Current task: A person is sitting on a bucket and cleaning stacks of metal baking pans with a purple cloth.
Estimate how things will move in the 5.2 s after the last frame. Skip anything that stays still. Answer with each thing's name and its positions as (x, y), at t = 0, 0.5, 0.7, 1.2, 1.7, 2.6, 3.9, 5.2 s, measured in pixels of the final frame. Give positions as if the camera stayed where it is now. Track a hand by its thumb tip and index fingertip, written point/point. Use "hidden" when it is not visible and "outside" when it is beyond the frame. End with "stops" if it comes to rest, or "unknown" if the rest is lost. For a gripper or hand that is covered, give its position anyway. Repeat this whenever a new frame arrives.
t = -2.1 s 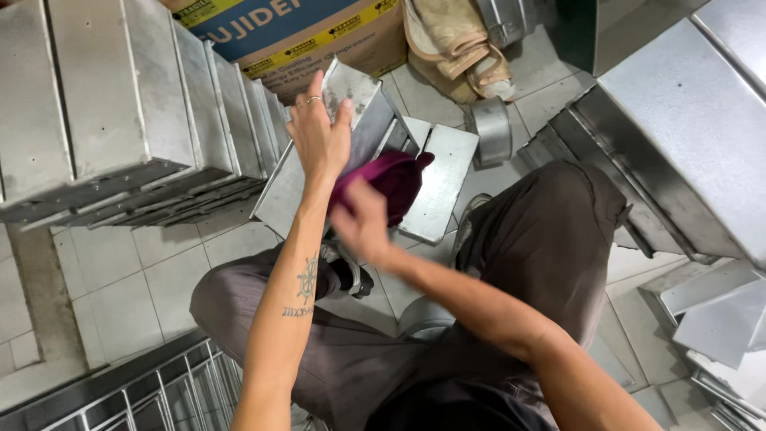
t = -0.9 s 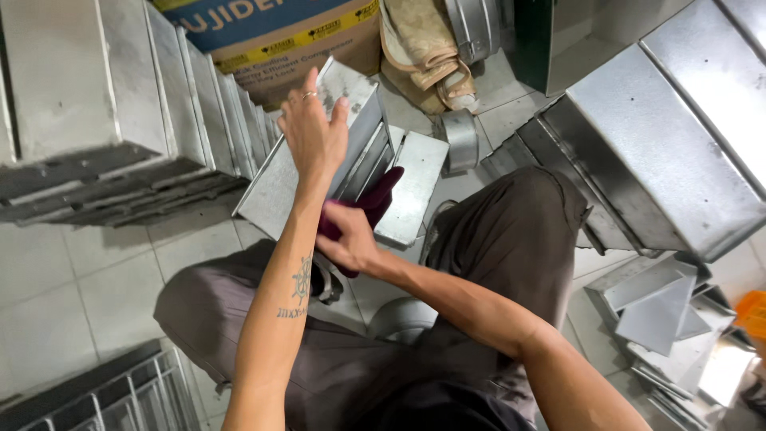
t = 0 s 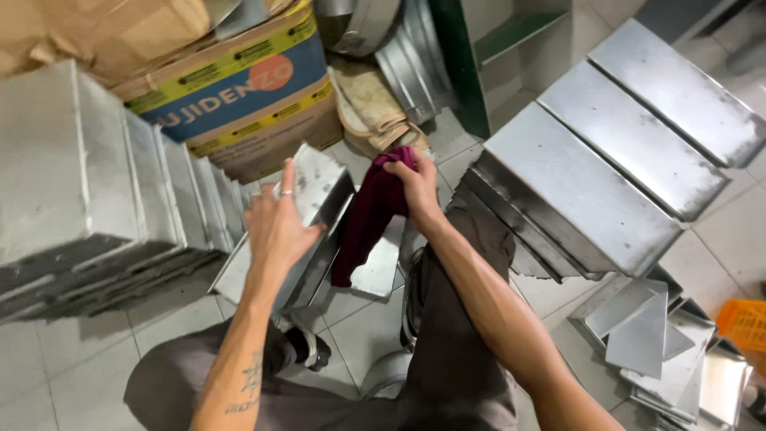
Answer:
purple cloth: (376, 206) (433, 143) (430, 140) (397, 151) (348, 182) (254, 229) (263, 193) (386, 155)
triple metal loaf pan with rust stain: (293, 227) (287, 213) (297, 216) (298, 228) (273, 243) (226, 271) (254, 244) (327, 230)
left hand: (322, 231)/(286, 161) (311, 239)/(330, 164) (296, 238)/(349, 193) (279, 265)/(318, 249) (241, 241)/(227, 218) (213, 254)/(182, 237) (244, 233)/(225, 205) (309, 248)/(276, 201)
right hand: (386, 164)/(389, 158) (425, 146)/(450, 130) (427, 152)/(443, 124) (398, 168)/(412, 126) (356, 187)/(363, 151) (217, 213)/(246, 184) (245, 186)/(248, 168) (413, 117)/(405, 115)

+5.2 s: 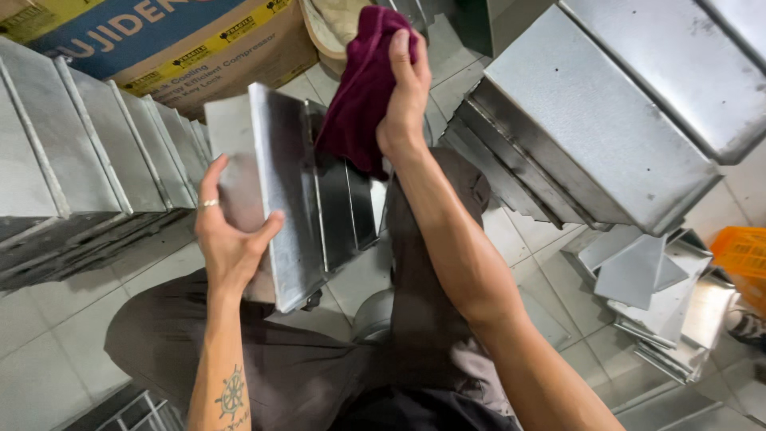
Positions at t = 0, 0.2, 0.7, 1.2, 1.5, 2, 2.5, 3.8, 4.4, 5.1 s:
purple cloth: (365, 90) (403, 81) (438, 113) (420, 123) (394, 144) (336, 197) (336, 213) (340, 210) (343, 226) (314, 168)
triple metal loaf pan with rust stain: (297, 192) (298, 202) (308, 206) (310, 203) (302, 205) (297, 208) (293, 204) stops
left hand: (277, 215)/(227, 159) (233, 228)/(182, 186) (237, 241)/(220, 222) (257, 230)/(232, 218) (257, 229)/(210, 212) (313, 216)/(282, 188) (297, 209)/(281, 187) stops
right hand: (399, 34)/(388, 30) (440, 31)/(429, 24) (470, 72)/(458, 70) (451, 83)/(443, 79) (424, 119)/(417, 100) (340, 161)/(332, 131) (342, 243)/(316, 211) (344, 219)/(342, 196) (350, 229)/(351, 207) (320, 171)/(318, 148)

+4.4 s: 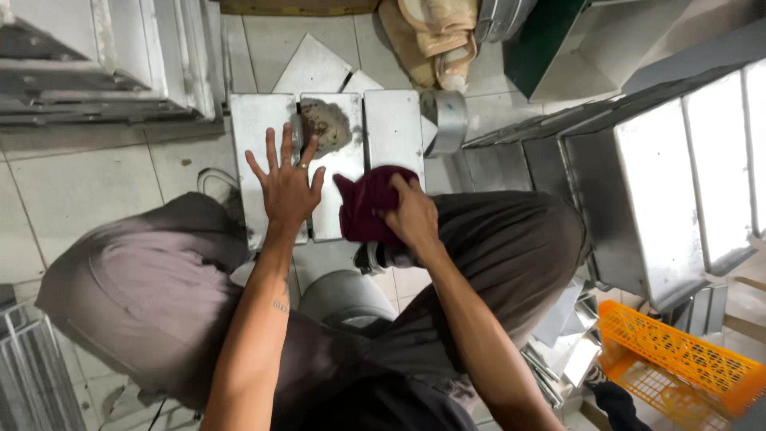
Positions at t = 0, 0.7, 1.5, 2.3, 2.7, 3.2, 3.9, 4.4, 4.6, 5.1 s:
purple cloth: (372, 205) (363, 133) (349, 214) (403, 184) (406, 198) (403, 192) (398, 129) (401, 133) (446, 107) (439, 136)
left hand: (322, 166)/(317, 139) (324, 166)/(316, 137) (328, 167)/(321, 140) (328, 164)/(322, 136) (328, 166)/(323, 136) (329, 163)/(322, 135) (329, 159)/(322, 132) (330, 155)/(323, 128) (328, 155)/(322, 130) (244, 146)/(227, 126)
right hand: (379, 211)/(388, 190) (368, 139)/(378, 114) (356, 226)/(335, 217) (420, 190)/(403, 175) (411, 216)/(391, 189) (424, 189)/(409, 171) (390, 126)/(414, 102) (388, 126)/(419, 107) (458, 80)/(475, 74) (472, 107)/(437, 106)

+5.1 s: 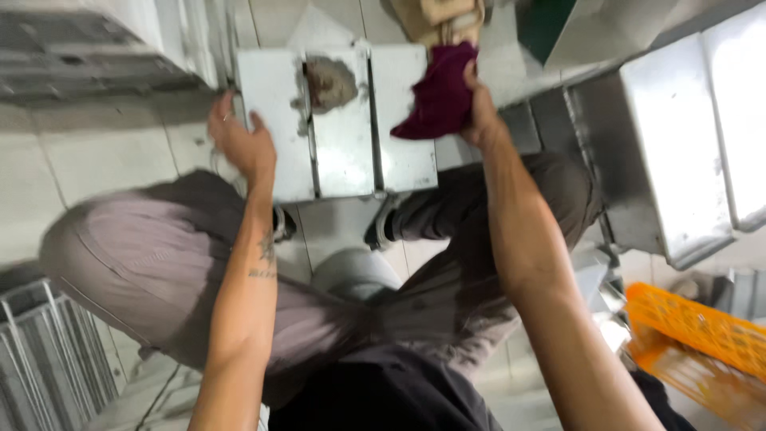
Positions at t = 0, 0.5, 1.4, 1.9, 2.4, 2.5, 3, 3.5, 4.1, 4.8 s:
purple cloth: (440, 96) (447, 83) (499, 63) (556, 28) (346, 49) (369, 51) (405, 38) (341, 53) (392, 42) (338, 50)
triple metal loaf pan with rust stain: (340, 122) (349, 114) (351, 76) (357, 83) (350, 83) (346, 87) (331, 81) (329, 80) (330, 85) (328, 88)
left hand: (248, 113)/(230, 93) (262, 111)/(248, 119) (205, 82)/(210, 93) (246, 89)/(230, 49) (251, 93)/(232, 57) (255, 96)/(236, 54) (299, 82)/(269, 61) (317, 87)/(294, 55) (317, 84)/(294, 56) (316, 83)/(296, 77)
right hand: (472, 61)/(439, 66) (464, 37)/(460, 50) (559, 40)/(526, 23) (551, 26)/(565, 12) (346, 74)/(326, 30) (373, 51)/(368, 4) (393, 41)/outside (356, 63)/(343, 12) (392, 34)/outside (339, 49)/(326, 18)

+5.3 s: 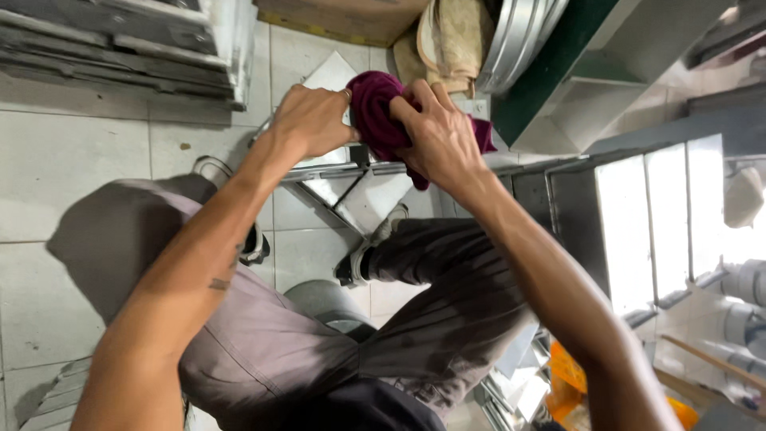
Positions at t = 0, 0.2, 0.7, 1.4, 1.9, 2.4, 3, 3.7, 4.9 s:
purple cloth: (395, 116) (406, 120) (504, 95) (478, 119) (447, 120) (470, 120) (557, 85) (452, 109) (457, 109)
left hand: (377, 133)/(340, 113) (360, 129)/(342, 104) (353, 132)/(337, 100) (360, 130)/(344, 97) (352, 135)/(342, 107) (372, 141)/(349, 106) (394, 169)/(388, 89) (393, 167)/(377, 98) (379, 161)/(366, 89)
right hand: (398, 138)/(399, 112) (438, 125)/(420, 101) (510, 95)/(542, 58) (474, 124)/(476, 96) (455, 139)/(461, 110) (467, 137)/(483, 107) (549, 78)/(611, 60) (443, 113)/(470, 75) (448, 104)/(472, 71)

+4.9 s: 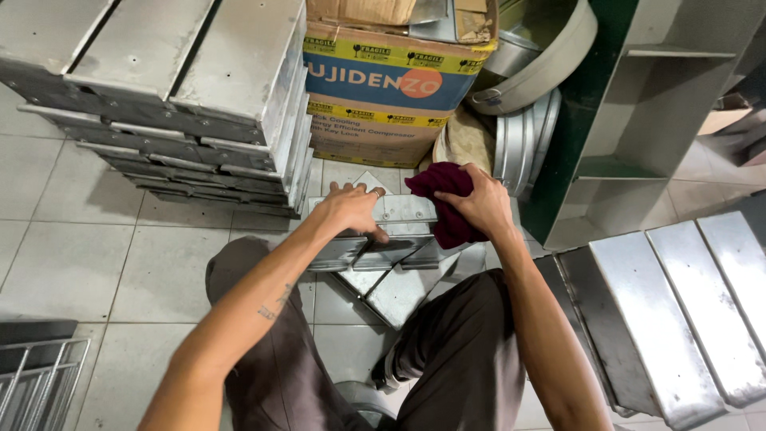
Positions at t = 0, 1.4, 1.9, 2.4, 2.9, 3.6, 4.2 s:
purple cloth: (449, 201) (527, 195) (471, 275) (416, 280) stops
triple metal loaf pan with rust stain: (389, 227) (401, 225) (392, 193) (420, 178) (526, 150) outside outside
left hand: (390, 244)/(382, 194) (363, 244)/(383, 187) (365, 209)/(354, 159) (369, 205)/(352, 153) (386, 157)/(389, 114) (756, 224)/(697, 202) (718, 245)/(672, 242)
right hand: (439, 197)/(457, 174) (554, 174)/(560, 169) (481, 257)/(483, 232) (493, 218)/(497, 205) (601, 252)/(586, 198) outside outside

